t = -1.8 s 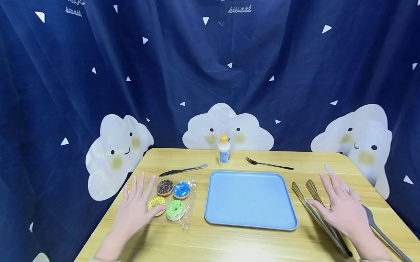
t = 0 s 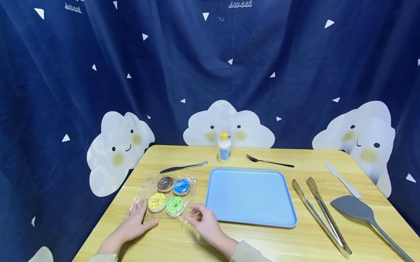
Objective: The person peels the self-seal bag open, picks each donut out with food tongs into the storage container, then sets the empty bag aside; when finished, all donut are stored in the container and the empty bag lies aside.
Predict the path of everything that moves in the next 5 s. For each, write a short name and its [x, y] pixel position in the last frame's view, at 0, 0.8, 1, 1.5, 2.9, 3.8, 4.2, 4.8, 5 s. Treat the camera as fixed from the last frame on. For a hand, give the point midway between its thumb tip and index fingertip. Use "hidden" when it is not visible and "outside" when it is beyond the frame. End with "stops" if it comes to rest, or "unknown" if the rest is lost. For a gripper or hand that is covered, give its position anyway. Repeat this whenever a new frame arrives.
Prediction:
right hand: [187, 215] [182, 221] [185, 218] [194, 217] [193, 204] [189, 200] [194, 196] [195, 193] [192, 192]

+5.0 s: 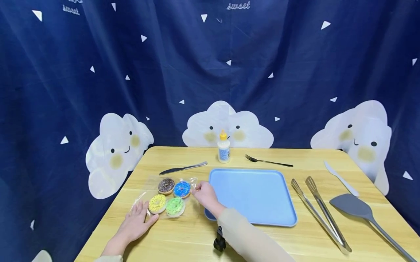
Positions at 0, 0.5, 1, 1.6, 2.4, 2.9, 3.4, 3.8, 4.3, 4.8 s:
metal food tongs: [320, 213] [320, 213] [320, 213] [320, 213] [320, 213] [320, 213] [321, 211] [317, 210] [318, 202] [305, 195]
left hand: [150, 210] [150, 209] [150, 209] [156, 200] [186, 201] [184, 197] [177, 193] stops
right hand: [192, 192] [199, 190] [204, 192] [212, 185] [262, 187] [311, 196] [322, 208] [319, 210] [320, 204] [306, 195]

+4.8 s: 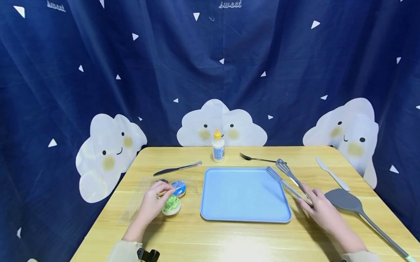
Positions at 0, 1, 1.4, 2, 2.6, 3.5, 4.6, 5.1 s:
metal food tongs: [299, 191] [241, 188] [225, 190] [216, 197] [207, 196] [202, 195] [229, 196] [250, 192]
blue frosted donut: [178, 188] [178, 188] [178, 188] [178, 188] [178, 188] [174, 185] [197, 182] [218, 175]
right hand: [300, 192] [242, 190] [227, 193] [217, 200] [208, 198] [203, 199] [233, 199] [254, 197]

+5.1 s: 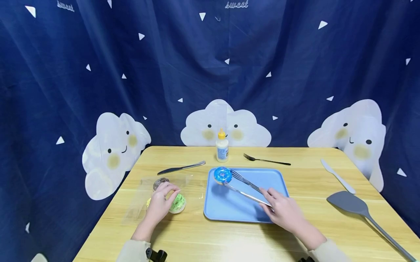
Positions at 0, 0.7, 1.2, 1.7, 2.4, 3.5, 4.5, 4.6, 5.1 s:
metal food tongs: [255, 193] [293, 196] [297, 199] [301, 201] [261, 196] [213, 203] [200, 205] [200, 205] [215, 204]
blue frosted donut: [222, 175] [261, 174] [265, 179] stops
green frosted donut: [177, 203] [177, 203] [177, 203] [177, 203] [177, 203] [177, 203] [168, 205] [168, 205] [179, 202]
left hand: [178, 192] [178, 192] [178, 192] [177, 192] [175, 193] [166, 197] stops
right hand: [258, 198] [296, 202] [302, 204] [304, 205] [261, 199] [213, 207] [201, 207] [202, 208] [216, 206]

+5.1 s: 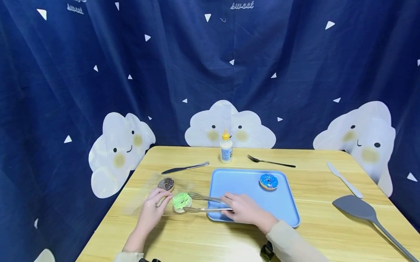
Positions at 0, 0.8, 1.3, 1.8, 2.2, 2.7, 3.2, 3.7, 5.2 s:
metal food tongs: [218, 205] [267, 208] [299, 214] [307, 218] [309, 213] [284, 203] [254, 201] [233, 203] [190, 198]
green frosted donut: [182, 202] [230, 194] [261, 197] [267, 200] stops
right hand: [219, 207] [273, 212] [306, 223] [317, 226] [320, 223] [291, 210] [262, 206] [235, 207] [190, 202]

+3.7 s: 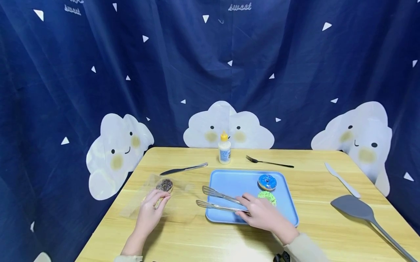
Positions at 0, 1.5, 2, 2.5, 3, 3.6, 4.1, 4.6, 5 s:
metal food tongs: [232, 204] [189, 199] [184, 199] [186, 200] [195, 202] [210, 206] [232, 205] [256, 202] [261, 200]
chocolate sprinkled donut: [165, 186] [165, 186] [158, 185] [159, 188] [165, 188] [179, 192] [198, 189] [225, 182] [233, 182]
right hand: [234, 208] [189, 203] [184, 202] [186, 204] [196, 205] [213, 211] [235, 210] [261, 209] [268, 209]

